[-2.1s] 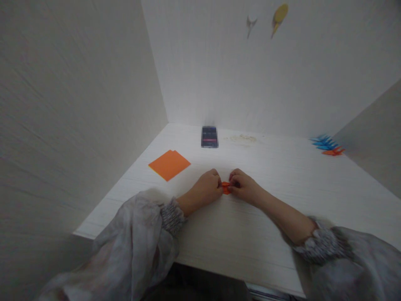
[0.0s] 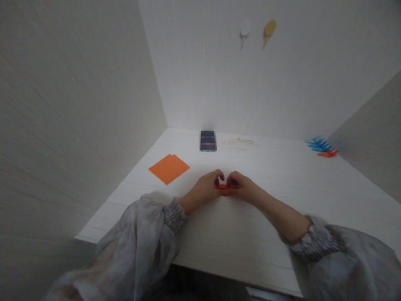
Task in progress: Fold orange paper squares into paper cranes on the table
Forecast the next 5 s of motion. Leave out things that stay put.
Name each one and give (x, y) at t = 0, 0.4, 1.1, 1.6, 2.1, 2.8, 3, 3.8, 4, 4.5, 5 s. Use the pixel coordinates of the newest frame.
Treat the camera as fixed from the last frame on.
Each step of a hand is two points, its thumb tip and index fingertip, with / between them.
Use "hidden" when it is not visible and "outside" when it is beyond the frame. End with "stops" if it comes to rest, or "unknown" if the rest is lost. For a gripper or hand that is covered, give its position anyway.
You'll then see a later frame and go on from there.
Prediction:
left hand: (227, 192)/(224, 181) (225, 195)/(222, 186) (223, 193)/(221, 189) (218, 193)/(219, 188) (219, 192)/(222, 189) (225, 192)/(227, 191) (228, 191)/(226, 191) (229, 191)/(226, 179) (228, 192)/(227, 181) (226, 192)/(228, 183) (225, 193)/(228, 185)
right hand: (223, 191)/(229, 185) (227, 192)/(227, 187) (228, 192)/(228, 189) (230, 192)/(229, 189) (227, 189)/(229, 187) (227, 187)/(226, 182) (228, 188)/(229, 185) (228, 189)/(225, 184) (227, 192)/(226, 184) (232, 188)/(228, 184) (233, 190)/(229, 189)

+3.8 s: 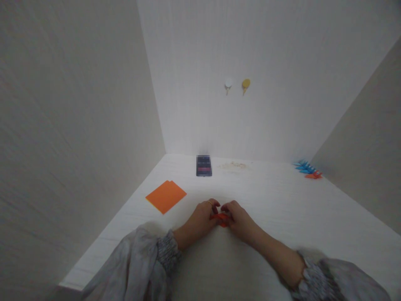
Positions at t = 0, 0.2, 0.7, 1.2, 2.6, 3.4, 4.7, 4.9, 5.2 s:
left hand: (223, 219)/(221, 206) (222, 221)/(221, 209) (220, 221)/(222, 211) (220, 222)/(223, 213) (218, 221)/(224, 220) (222, 226)/(222, 225) (219, 221)/(218, 226) stops
right hand: (223, 217)/(221, 211) (222, 221)/(222, 211) (227, 216)/(223, 212) (228, 218)/(224, 217) (227, 221)/(226, 223) (225, 224)/(224, 226) (225, 218)/(226, 223) stops

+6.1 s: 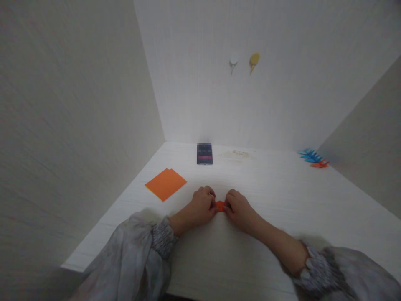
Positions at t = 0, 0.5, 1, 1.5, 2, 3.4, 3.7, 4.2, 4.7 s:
left hand: (217, 209)/(214, 210) (215, 209)/(214, 199) (217, 209)/(214, 199) (217, 210)/(214, 200) (215, 210)/(214, 200) (216, 210)/(216, 198) (219, 209)/(219, 201) (221, 209)/(220, 203) (218, 207)/(219, 205)
right hand: (227, 206)/(226, 208) (230, 208)/(226, 207) (223, 204)/(226, 206) (225, 207)/(225, 204) (234, 209)/(227, 204) (229, 210)/(222, 201) (224, 205)/(222, 202) (224, 206)/(224, 205) (226, 205)/(223, 206)

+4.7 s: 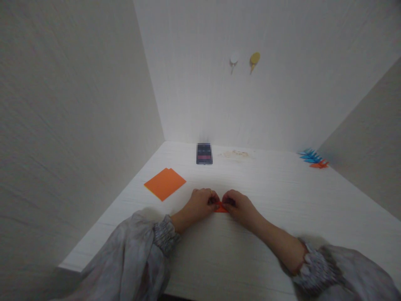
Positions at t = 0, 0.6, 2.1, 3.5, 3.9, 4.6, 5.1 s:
left hand: (218, 206)/(219, 204) (213, 205)/(218, 206) (220, 208)/(219, 205) (220, 210)/(223, 210) (221, 212)/(222, 212) stops
right hand: (226, 204)/(223, 205) (228, 205)/(224, 209) (225, 212)/(222, 214) (225, 209)/(224, 212) (224, 209)/(226, 212) stops

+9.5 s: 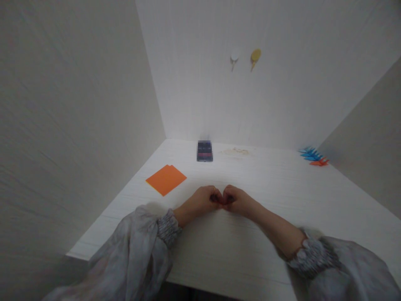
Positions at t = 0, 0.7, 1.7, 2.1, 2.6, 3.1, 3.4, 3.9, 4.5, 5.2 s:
partly folded orange paper crane: (222, 204) (225, 204) (223, 205) (222, 204) (222, 204) (223, 203) (224, 204) (223, 192) stops
left hand: (222, 207)/(222, 202) (222, 206)/(223, 201) (218, 208)/(223, 196) (224, 204)/(222, 196) (223, 202)/(222, 197) (223, 204)/(222, 197) (224, 205)/(222, 197) (226, 196)/(221, 183) (229, 193)/(222, 188) (225, 190)/(217, 186)
right hand: (224, 206)/(228, 205) (230, 205)/(227, 201) (229, 207)/(228, 201) (225, 206)/(226, 201) (224, 206)/(225, 200) (224, 206)/(225, 201) (225, 206)/(223, 202) (228, 196)/(229, 196) (229, 191)/(227, 193) (227, 191)/(224, 193)

